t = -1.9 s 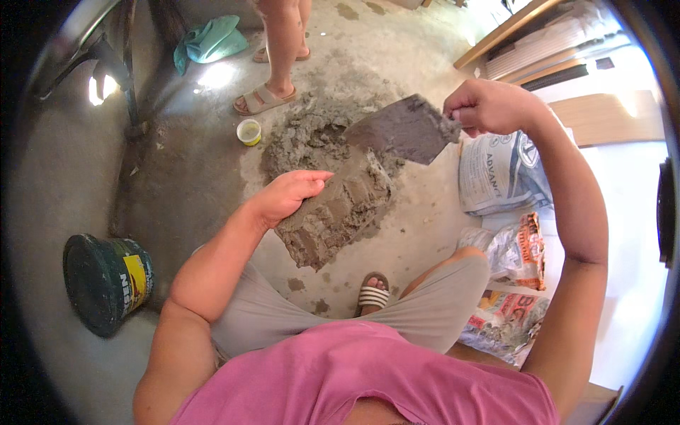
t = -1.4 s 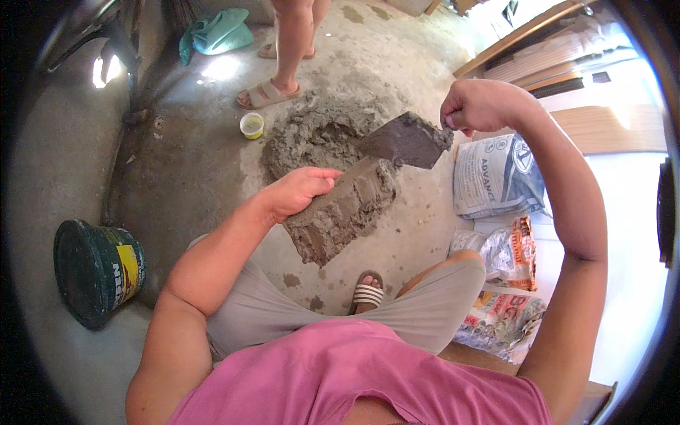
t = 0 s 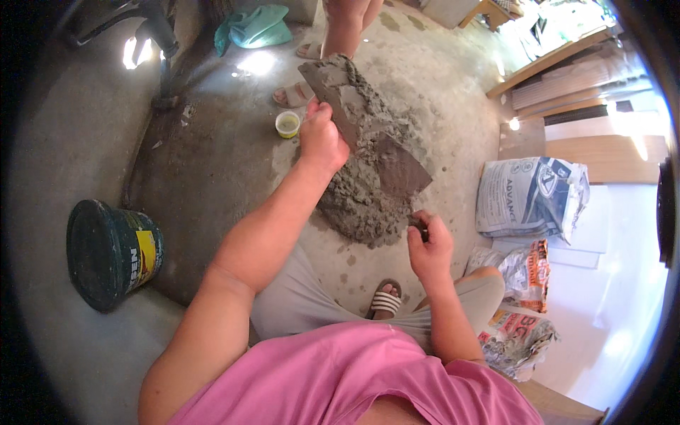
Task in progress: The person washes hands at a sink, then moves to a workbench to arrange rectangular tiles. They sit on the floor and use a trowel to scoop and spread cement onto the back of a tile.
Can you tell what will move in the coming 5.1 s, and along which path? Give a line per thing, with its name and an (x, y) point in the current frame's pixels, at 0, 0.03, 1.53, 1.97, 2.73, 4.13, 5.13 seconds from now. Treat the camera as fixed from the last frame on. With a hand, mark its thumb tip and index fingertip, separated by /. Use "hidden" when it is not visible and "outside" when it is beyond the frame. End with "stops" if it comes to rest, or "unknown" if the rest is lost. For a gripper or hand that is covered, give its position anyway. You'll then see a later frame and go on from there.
rectangular tile coated with cement: (342, 103) (340, 102) (350, 114) (362, 141) (371, 154) (354, 120) (362, 138)
metal trowel: (401, 170) (399, 167) (427, 142) (407, 159) (441, 136) (385, 206) (415, 157)
left hand: (330, 102)/(330, 84) (329, 100)/(330, 82) (322, 99)/(343, 91) (341, 117)/(357, 110) (348, 128)/(362, 121) (327, 111)/(339, 96) (336, 119)/(358, 112)
right hand: (415, 230)/(418, 214) (413, 229)/(415, 213) (458, 192)/(455, 176) (444, 185)/(436, 176) (491, 171)/(485, 162) (422, 241)/(417, 235) (450, 194)/(447, 188)

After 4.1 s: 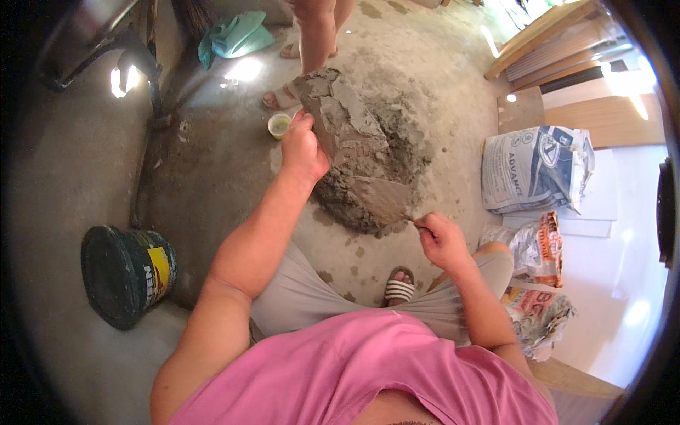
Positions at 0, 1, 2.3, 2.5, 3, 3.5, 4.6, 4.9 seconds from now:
rectangular tile coated with cement: (340, 117) (350, 134) (374, 171) (379, 180) (380, 160) (367, 131) hidden hidden
metal trowel: (382, 199) (406, 146) (457, 113) (440, 111) (424, 206) hidden hidden hidden
left hand: (311, 112)/(322, 96) (321, 119)/(342, 109) (343, 151)/(360, 140) (347, 154)/(366, 143) (356, 148)/(373, 133) (340, 124)/(352, 105) unknown
right hand: (424, 229)/(418, 224) (446, 179)/(442, 173) (488, 157)/(487, 147) (466, 160)/(466, 151) (406, 180)/(405, 176) (396, 177)/(401, 157) unknown

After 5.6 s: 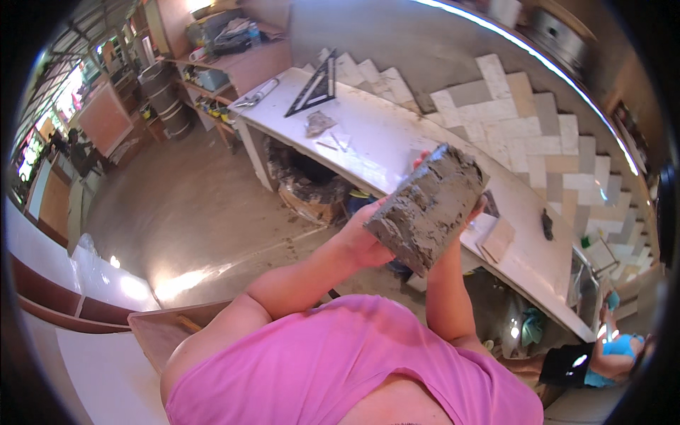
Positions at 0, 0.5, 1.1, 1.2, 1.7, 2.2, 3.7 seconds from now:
rectangular tile coated with cement: (428, 208) (257, 125) (224, 83) (224, 77) (234, 65) (277, 55) (313, 62)
left hand: (395, 201)/(420, 192) (233, 156)/(216, 148) (206, 100)/(200, 96) (204, 94)/(200, 90) (214, 67)/(210, 65) (255, 54)/(254, 51) (299, 52)/(299, 50)
right hand: (489, 202)/(453, 152) (297, 100)/(266, 95) (255, 70)/(235, 67) (256, 68)/(237, 64) (257, 70)/(258, 63) (293, 61)/(300, 60) (319, 74)/(322, 74)

